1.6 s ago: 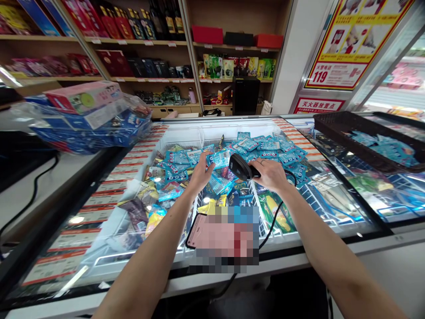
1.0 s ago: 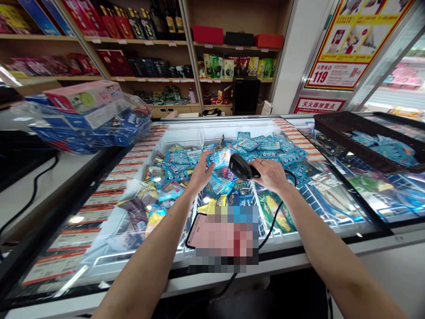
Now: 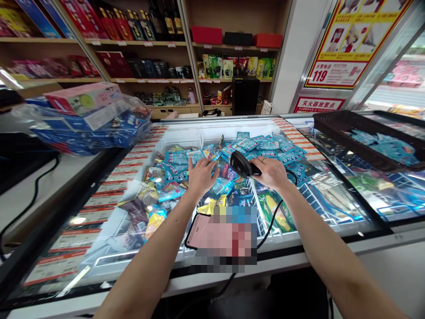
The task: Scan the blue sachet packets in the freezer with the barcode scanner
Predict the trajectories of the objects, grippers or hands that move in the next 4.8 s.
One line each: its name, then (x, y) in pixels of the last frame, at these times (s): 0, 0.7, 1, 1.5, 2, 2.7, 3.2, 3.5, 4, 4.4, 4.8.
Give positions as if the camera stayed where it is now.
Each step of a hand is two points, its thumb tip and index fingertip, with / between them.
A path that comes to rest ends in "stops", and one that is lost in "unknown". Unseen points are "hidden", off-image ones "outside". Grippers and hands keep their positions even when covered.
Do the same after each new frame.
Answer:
black barcode scanner: (242, 165) (253, 155) (261, 152) (260, 154) (259, 155) (257, 158) (255, 160) (253, 165) stops
blue sachet packet: hidden hidden hidden hidden hidden (236, 165) (235, 163) (231, 157) (230, 156) stops
left hand: (219, 170)/(220, 165) (201, 165)/(206, 157) (212, 166)/(216, 157) (240, 177)/(246, 165) (239, 173)/(244, 166) (245, 171)/(237, 162) (235, 168)/(230, 161) (226, 163)/(224, 155) (226, 161)/(224, 159) stops
right hand: (252, 171)/(251, 164) (260, 163)/(260, 155) (268, 161)/(268, 153) (267, 163)/(268, 155) (267, 163)/(267, 155) (265, 166)/(265, 158) (264, 168)/(263, 160) (263, 171)/(261, 162) stops

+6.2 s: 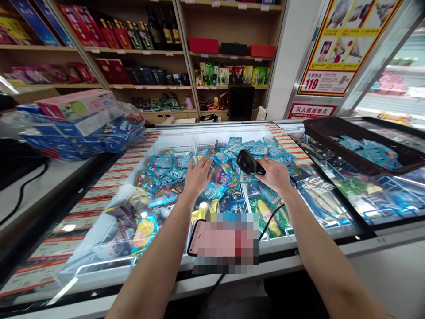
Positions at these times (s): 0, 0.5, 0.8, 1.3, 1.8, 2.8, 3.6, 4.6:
black barcode scanner: (248, 163) (252, 161) (250, 163) (249, 165) (248, 165) (246, 167) (239, 172) (240, 171)
blue sachet packet: hidden hidden hidden hidden (229, 167) (215, 163) (213, 162) (179, 163)
left hand: (213, 169)/(215, 160) (226, 159)/(226, 152) (235, 158)/(234, 149) (225, 170)/(230, 164) (233, 175)/(234, 164) (209, 167)/(212, 165) (208, 165)/(203, 157) (186, 164)/(182, 155)
right hand: (256, 171)/(256, 162) (260, 170)/(259, 161) (259, 171)/(258, 162) (258, 173)/(257, 164) (258, 174)/(256, 165) (256, 174)/(254, 166) (249, 179)/(248, 170) (250, 178)/(249, 169)

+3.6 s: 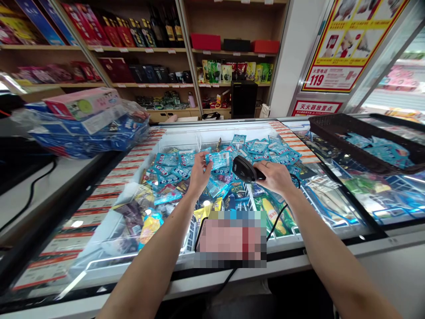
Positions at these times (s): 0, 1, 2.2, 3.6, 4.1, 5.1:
blue sachet packet: (218, 159) (185, 160) (180, 168) hidden hidden hidden
blue sachet packet: hidden (222, 168) (222, 168) (213, 162) (212, 162) hidden
left hand: (213, 163)/(208, 154) (192, 162)/(188, 152) (218, 175)/(214, 167) (210, 168)/(209, 155) (210, 168)/(209, 154) (197, 168)/(203, 162)

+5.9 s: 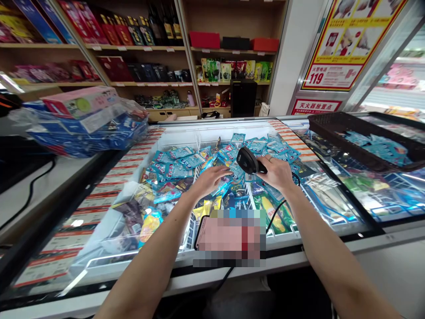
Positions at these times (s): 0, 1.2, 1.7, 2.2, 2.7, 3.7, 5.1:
black barcode scanner: (249, 161) (245, 165) (243, 168) (242, 168) (245, 166) (248, 163) (243, 168)
blue sachet packet: hidden (216, 160) (215, 159) (215, 160) (202, 158) (190, 161) hidden
left hand: (223, 176)/(233, 174) (209, 164)/(206, 154) (209, 164)/(206, 153) (209, 164)/(206, 153) (196, 161)/(188, 149) (227, 168)/(229, 157) (207, 164)/(207, 153)
right hand: (258, 169)/(257, 161) (255, 173)/(254, 165) (252, 175)/(252, 166) (252, 175)/(251, 167) (255, 173)/(253, 164) (257, 170)/(257, 162) (254, 174)/(252, 166)

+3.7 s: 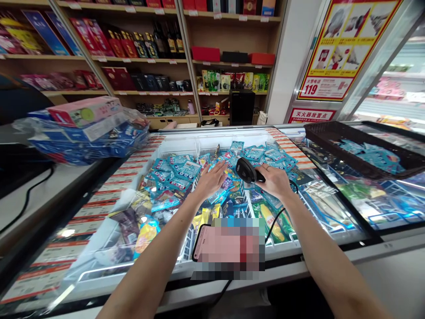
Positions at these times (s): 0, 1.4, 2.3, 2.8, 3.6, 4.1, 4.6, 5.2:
black barcode scanner: (248, 171) (243, 176) (238, 179) (242, 176) (254, 168) (265, 164) (260, 167) (257, 171)
blue sachet packet: hidden hidden hidden hidden hidden hidden (230, 177) (221, 173)
left hand: (226, 176)/(229, 165) (207, 172)/(207, 161) (207, 171)/(206, 161) (203, 172)/(201, 160) (199, 173)/(207, 171) (236, 186)/(243, 176) (232, 184)/(233, 180) (227, 180)/(217, 165)
right hand: (257, 178)/(256, 171) (253, 182)/(251, 174) (249, 185)/(247, 177) (252, 182)/(250, 174) (263, 176)/(262, 167) (272, 174)/(274, 166) (269, 176)/(269, 168) (267, 179)/(266, 171)

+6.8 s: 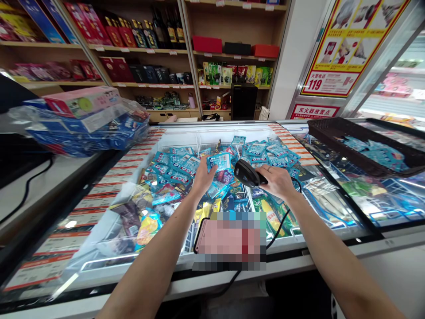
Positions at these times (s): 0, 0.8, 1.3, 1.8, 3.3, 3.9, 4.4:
black barcode scanner: (247, 174) (247, 169) (264, 157) (270, 151) (256, 159) (253, 161) (253, 163)
blue sachet packet: (238, 141) (238, 141) (238, 141) (239, 138) (231, 154) (216, 159) (215, 162)
left hand: (216, 166)/(212, 157) (209, 174)/(213, 166) (212, 160)/(215, 152) (248, 144)/(245, 138) (231, 162)/(223, 147) (212, 165)/(206, 156) (210, 171)/(210, 154)
right hand: (257, 180)/(256, 172) (257, 176)/(255, 167) (273, 165)/(272, 155) (276, 161)/(278, 154) (263, 168)/(264, 159) stops

